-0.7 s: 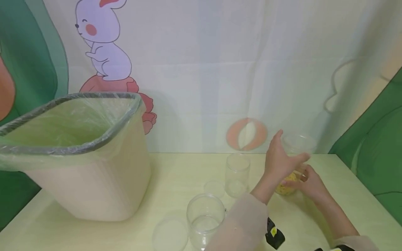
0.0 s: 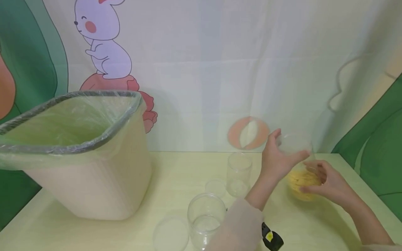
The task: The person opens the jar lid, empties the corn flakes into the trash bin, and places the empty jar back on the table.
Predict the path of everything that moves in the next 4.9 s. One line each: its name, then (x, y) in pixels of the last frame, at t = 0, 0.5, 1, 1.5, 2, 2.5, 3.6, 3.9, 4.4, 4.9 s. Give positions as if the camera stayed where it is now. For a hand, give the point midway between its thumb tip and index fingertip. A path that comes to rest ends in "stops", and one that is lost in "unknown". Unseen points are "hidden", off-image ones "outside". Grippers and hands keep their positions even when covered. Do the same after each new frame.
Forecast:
clear plastic jar of corn flakes: (300, 169) (308, 169) (316, 171) (321, 175) (322, 178) (324, 176) (324, 178) (327, 181) stops
clear round jar lid: (296, 145) (298, 149) (303, 150) (303, 158) (305, 160) (305, 159) (303, 157) (306, 160) stops
left hand: (286, 137) (289, 142) (290, 147) (292, 153) (294, 156) (294, 153) (291, 152) (294, 155) stops
right hand: (295, 170) (305, 171) (313, 173) (318, 177) (320, 179) (323, 178) (322, 179) (328, 181) stops

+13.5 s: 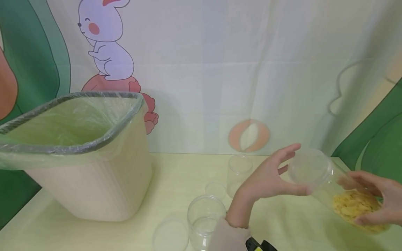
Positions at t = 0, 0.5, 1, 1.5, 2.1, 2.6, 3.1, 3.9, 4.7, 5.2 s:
clear plastic jar of corn flakes: (337, 190) (338, 192) (338, 192) (338, 191) (339, 191) (340, 191) (340, 190) (342, 189) (353, 189) (357, 188)
clear round jar lid: (310, 167) (310, 171) (311, 170) (310, 167) (311, 168) (311, 168) (311, 166) (307, 163) (301, 161) (298, 162)
right hand: (334, 190) (335, 192) (334, 192) (336, 190) (335, 190) (335, 191) (335, 191) (337, 188) (346, 189) (351, 189)

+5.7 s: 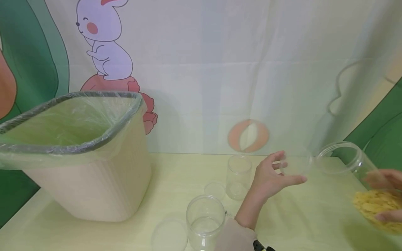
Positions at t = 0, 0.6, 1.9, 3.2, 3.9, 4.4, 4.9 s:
clear round jar lid: (296, 162) (298, 170) (296, 180) (289, 189) (285, 193) (282, 195) (280, 196)
left hand: (288, 160) (290, 167) (287, 175) (280, 183) (277, 186) (275, 187) (273, 188)

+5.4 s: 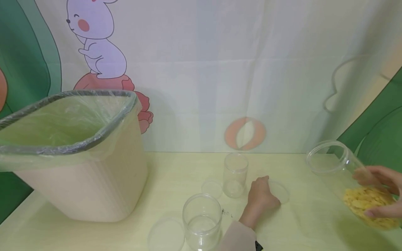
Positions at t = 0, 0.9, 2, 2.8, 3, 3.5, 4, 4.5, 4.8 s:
clear plastic jar of corn flakes: (351, 183) (352, 183) (354, 176) (349, 168) (350, 164) (352, 155) (347, 153) (330, 156) (319, 157)
left hand: (268, 185) (267, 185) (274, 172) (281, 160) (281, 158) (282, 154) (279, 151) (268, 153) (263, 155)
right hand: (345, 184) (347, 185) (347, 179) (343, 173) (342, 170) (341, 162) (336, 160) (320, 164) (311, 165)

